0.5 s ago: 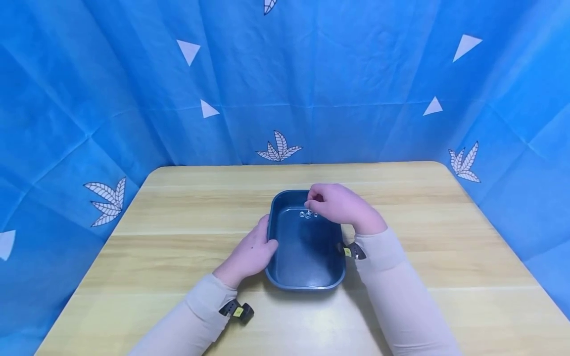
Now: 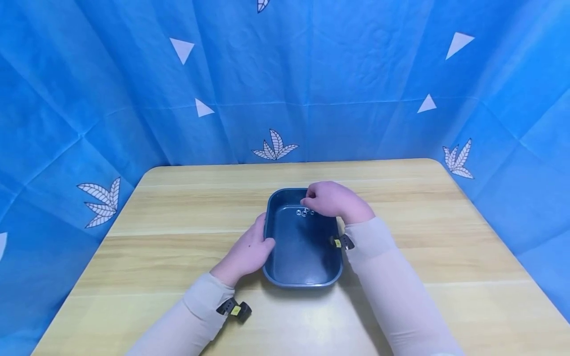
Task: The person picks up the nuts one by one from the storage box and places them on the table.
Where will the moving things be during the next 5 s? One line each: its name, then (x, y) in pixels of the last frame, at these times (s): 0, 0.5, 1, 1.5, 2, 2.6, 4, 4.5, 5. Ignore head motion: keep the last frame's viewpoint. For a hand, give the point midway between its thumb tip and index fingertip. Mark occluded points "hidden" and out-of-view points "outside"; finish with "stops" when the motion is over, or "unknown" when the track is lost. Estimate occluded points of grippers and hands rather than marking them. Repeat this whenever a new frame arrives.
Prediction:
right hand: (301, 204) (302, 208) (303, 215) (305, 214) (303, 216) (303, 217) (301, 216) (297, 208) (299, 206)

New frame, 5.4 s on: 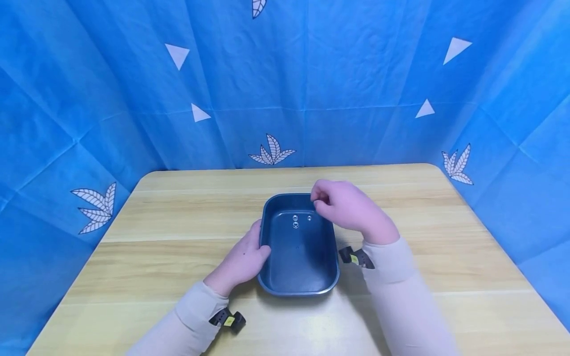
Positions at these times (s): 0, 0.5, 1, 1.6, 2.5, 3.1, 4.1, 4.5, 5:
small silver hex nut: (314, 202) (338, 200) (340, 201) (355, 201) (360, 212) stops
right hand: (312, 202) (335, 200) (339, 201) (354, 202) (360, 211) stops

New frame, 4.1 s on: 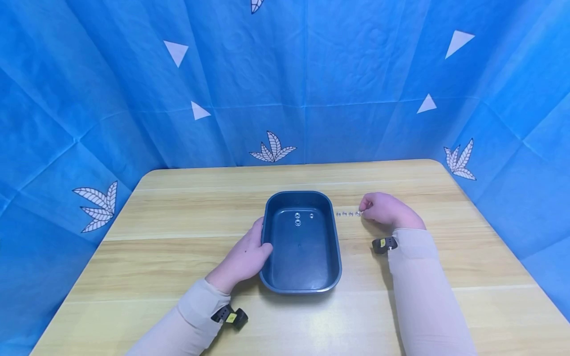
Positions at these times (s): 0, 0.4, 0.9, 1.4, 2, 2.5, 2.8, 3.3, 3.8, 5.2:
right hand: (359, 214) (360, 213) (360, 212) (355, 204) (346, 198) (332, 198) (323, 200) (313, 201) (301, 202) (299, 214)

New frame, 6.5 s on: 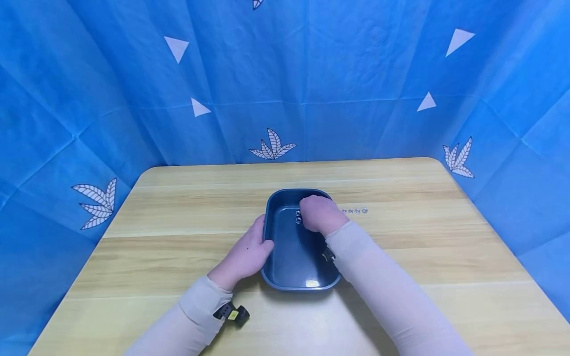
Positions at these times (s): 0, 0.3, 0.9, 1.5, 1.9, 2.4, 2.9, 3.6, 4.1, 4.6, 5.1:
small silver hex nut: hidden hidden hidden hidden hidden hidden hidden (320, 200) (341, 198) (349, 198) (351, 202)
right hand: (303, 218) (303, 221) (303, 222) (298, 214) (296, 207) (297, 210) (297, 212) (317, 201) (338, 197) (346, 199) (353, 203)

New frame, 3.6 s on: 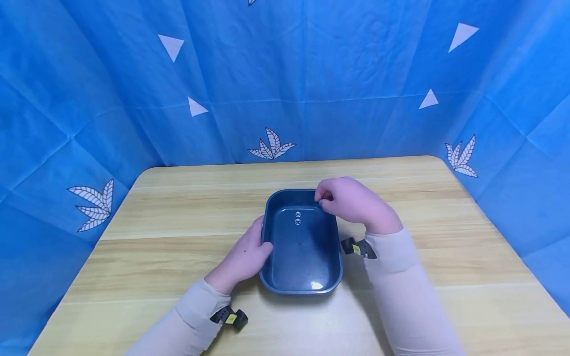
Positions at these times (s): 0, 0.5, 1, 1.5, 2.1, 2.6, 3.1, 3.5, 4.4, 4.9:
small silver hex nut: (319, 202) (341, 199) (348, 199) (351, 203) (359, 206) (364, 222) (362, 230) (352, 226) hidden hidden
right hand: (316, 202) (338, 198) (346, 200) (353, 204) (361, 210) (370, 231) (372, 243) (358, 239) (340, 219) (340, 220)

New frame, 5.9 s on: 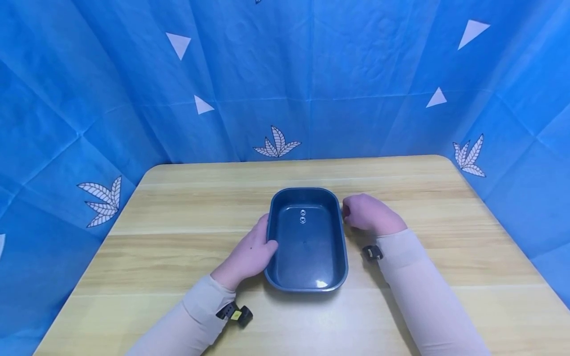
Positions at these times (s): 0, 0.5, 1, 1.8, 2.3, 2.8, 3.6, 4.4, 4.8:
right hand: (345, 220) (347, 213) (343, 207) (313, 207) (299, 205) (288, 205) (296, 221) (301, 224) (300, 225)

